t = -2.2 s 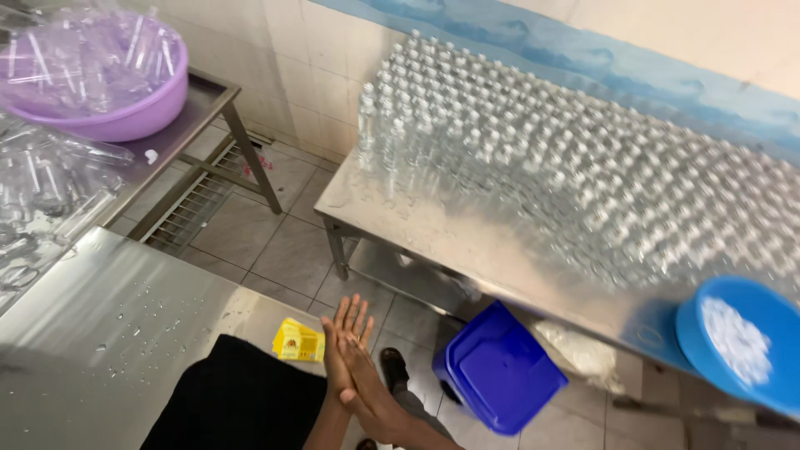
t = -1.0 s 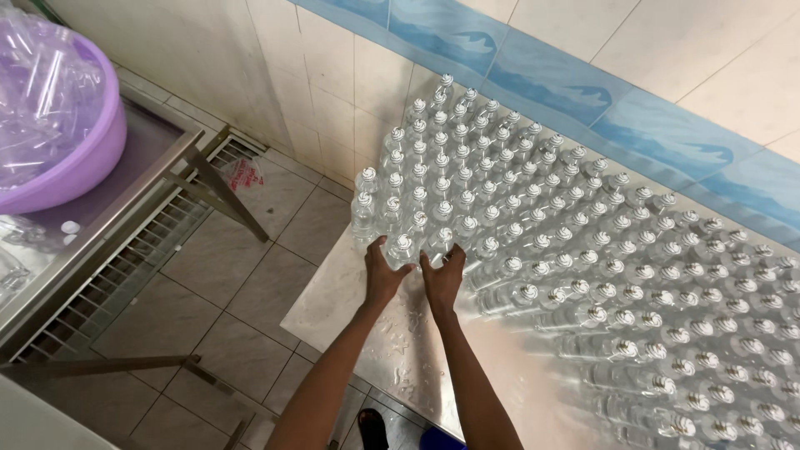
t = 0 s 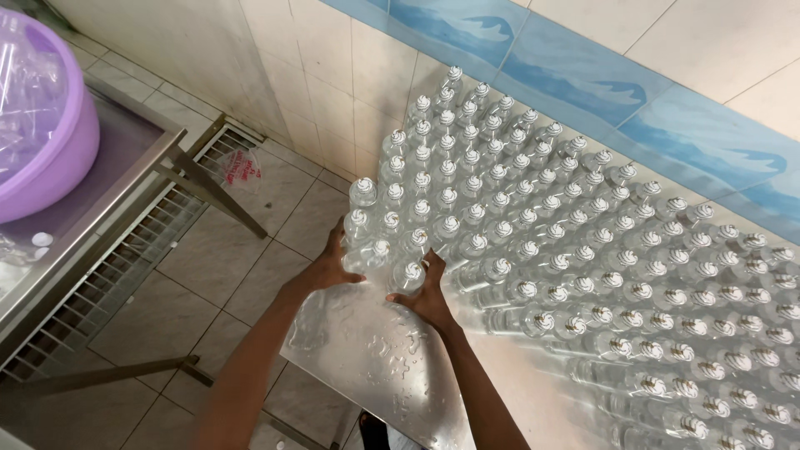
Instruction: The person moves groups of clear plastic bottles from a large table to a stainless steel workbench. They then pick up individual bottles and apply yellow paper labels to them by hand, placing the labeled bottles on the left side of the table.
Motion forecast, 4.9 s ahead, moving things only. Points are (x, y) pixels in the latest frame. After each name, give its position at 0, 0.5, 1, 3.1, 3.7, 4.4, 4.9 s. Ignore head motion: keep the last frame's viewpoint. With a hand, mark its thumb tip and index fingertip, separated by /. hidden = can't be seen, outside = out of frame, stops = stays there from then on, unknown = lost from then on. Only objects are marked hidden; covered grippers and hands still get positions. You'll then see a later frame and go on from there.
bunch of four clear capped bottles: (389, 251) (387, 277) (329, 372) hidden hidden hidden hidden
bunch of four clear capped bottles: (391, 200) (391, 200) hidden hidden (423, 197) (427, 200) (424, 206)
left hand: (366, 285)/(347, 220) (376, 307)/(360, 243) (307, 424)/(269, 343) outside (397, 210)/(386, 173) (404, 242)/(404, 183) (395, 253)/(400, 187)
right hand: (386, 302)/(428, 248) (376, 323)/(415, 252) (312, 430)/(337, 343) (441, 338)/(443, 316) (400, 233)/(433, 224) (402, 239)/(448, 217) (396, 248)/(449, 219)

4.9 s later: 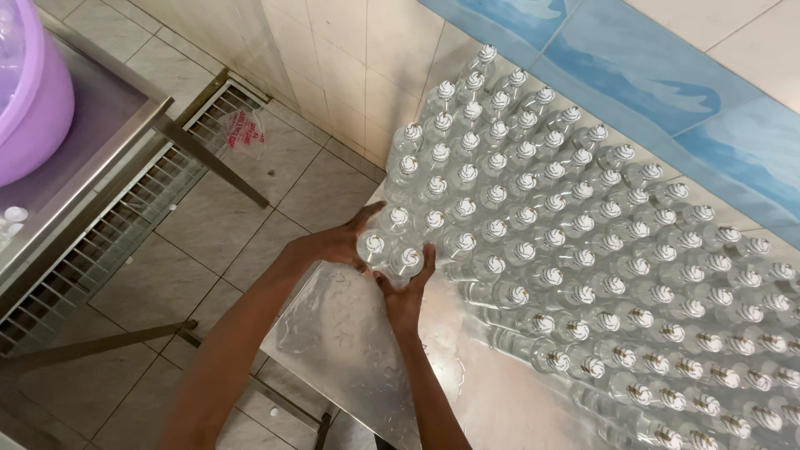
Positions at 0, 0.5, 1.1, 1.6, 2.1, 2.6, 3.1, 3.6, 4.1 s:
bunch of four clear capped bottles: (404, 238) (397, 233) (396, 272) (256, 396) outside outside outside outside outside
left hand: (369, 284)/(382, 205) (365, 281)/(374, 201) (372, 321)/(370, 234) outside/(192, 386) outside outside outside outside outside
right hand: (372, 274)/(435, 245) (379, 274)/(430, 235) (389, 315)/(420, 252) (276, 431)/(280, 347) outside outside outside outside outside

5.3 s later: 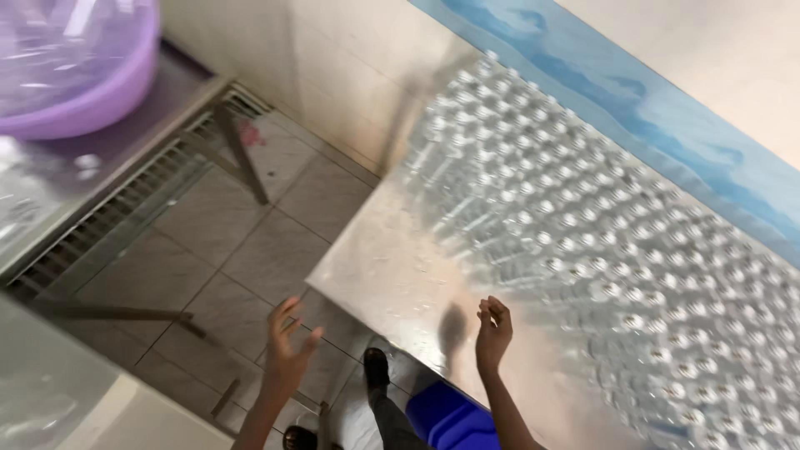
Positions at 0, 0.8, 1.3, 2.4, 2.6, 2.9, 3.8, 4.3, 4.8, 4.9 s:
bunch of four clear capped bottles: hidden (523, 221) (531, 231) (537, 260) (520, 270) (443, 297) (262, 364) outside stops
left hand: (317, 331)/(293, 300) (465, 213)/(459, 186) (473, 248)/(484, 200) (504, 296)/(506, 237) (494, 308)/(488, 244) (438, 332)/(398, 274) (293, 385)/(225, 337) outside (299, 362)/(256, 354) (354, 304)/(319, 280)
right hand: (484, 305)/(488, 299) (506, 268)/(535, 278) (490, 272)/(535, 269) (494, 298)/(541, 265) (485, 311)/(531, 265) (434, 334)/(450, 262) (297, 388)/(311, 313) (208, 432)/(196, 378) (492, 280)/(496, 272) (516, 269)/(531, 260)

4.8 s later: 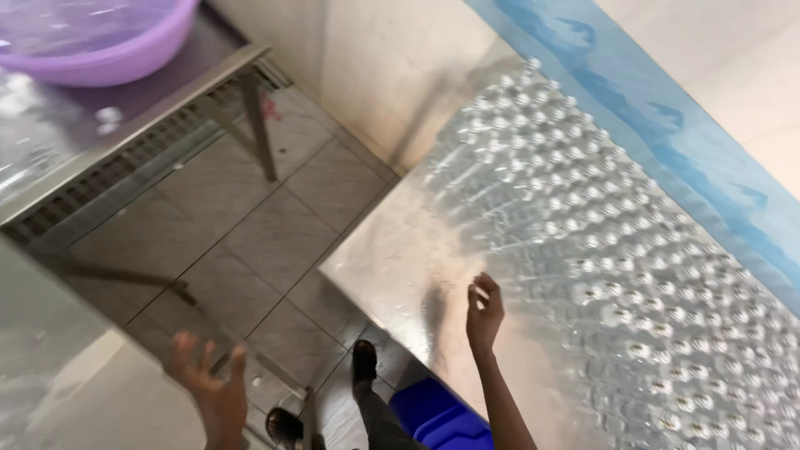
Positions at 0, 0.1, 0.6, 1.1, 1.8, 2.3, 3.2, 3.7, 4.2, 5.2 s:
bunch of four clear capped bottles: hidden hidden (494, 181) (493, 184) (409, 196) (460, 234) (211, 361) outside outside hidden
left hand: (241, 354)/(189, 339) (314, 295)/(277, 263) (443, 172)/(438, 134) (443, 196)/(460, 151) (401, 254)/(371, 183) (438, 273)/(436, 211) (248, 416)/(155, 362) (110, 429)/outside (75, 420)/(65, 432) (456, 169)/(452, 130)
right hand: (473, 287)/(478, 278) (501, 278)/(518, 270) (488, 238)/(515, 236) (471, 223)/(516, 210) (397, 248)/(431, 189) (433, 275)/(467, 234) (255, 375)/(233, 316) outside/(60, 328) (77, 426)/(54, 347) (492, 220)/(523, 207)

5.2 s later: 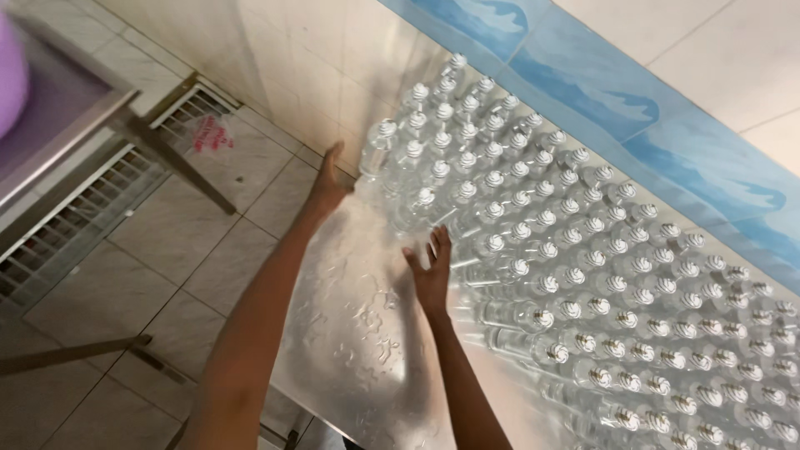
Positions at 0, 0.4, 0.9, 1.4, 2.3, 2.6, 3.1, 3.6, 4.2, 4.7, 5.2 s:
bunch of four clear capped bottles: (412, 172) (398, 209) (352, 255) (230, 267) (369, 325) outside outside outside outside stops
left hand: (354, 191)/(341, 143) (360, 222)/(356, 175) (319, 331)/(313, 237) (234, 349)/(185, 268) (352, 388)/(332, 294) outside outside outside outside outside outside
right hand: (403, 250)/(443, 226) (386, 261)/(452, 239) (334, 286)/(392, 250) (220, 304)/(249, 225) (362, 359)/(396, 288) outside/(201, 428) outside outside outside outside outside

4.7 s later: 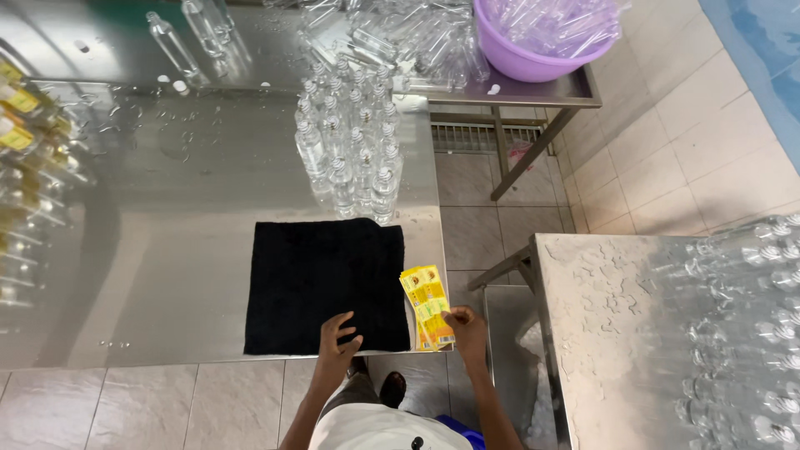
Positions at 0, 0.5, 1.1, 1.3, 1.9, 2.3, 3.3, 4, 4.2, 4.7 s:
yellow label with white backing: (429, 306) (323, 326) (222, 316) (230, 294) (279, 263) (334, 263) (348, 281) (337, 279) (328, 275) (319, 270)
clear capped plastic bottle: (384, 191) (384, 191) (374, 215) (329, 279) (309, 298) stops
left hand: (359, 337)/(351, 314) (309, 309)/(323, 297) (191, 292)/(212, 282) (218, 269)/(228, 279) (274, 259)/(282, 259) (311, 257)/(321, 251) (330, 273)/(339, 274) (308, 266)/(313, 258) (303, 263)/(306, 258) (303, 259)/(303, 252)
right hand: (443, 315)/(447, 315) (354, 322)/(360, 304) (361, 222)/(393, 212) (318, 282)/(343, 278) (273, 270)/(282, 242) (334, 277)/(335, 241) (350, 300)/(343, 263) (312, 284)/(323, 253) (308, 276)/(317, 256) (306, 267)/(311, 253)

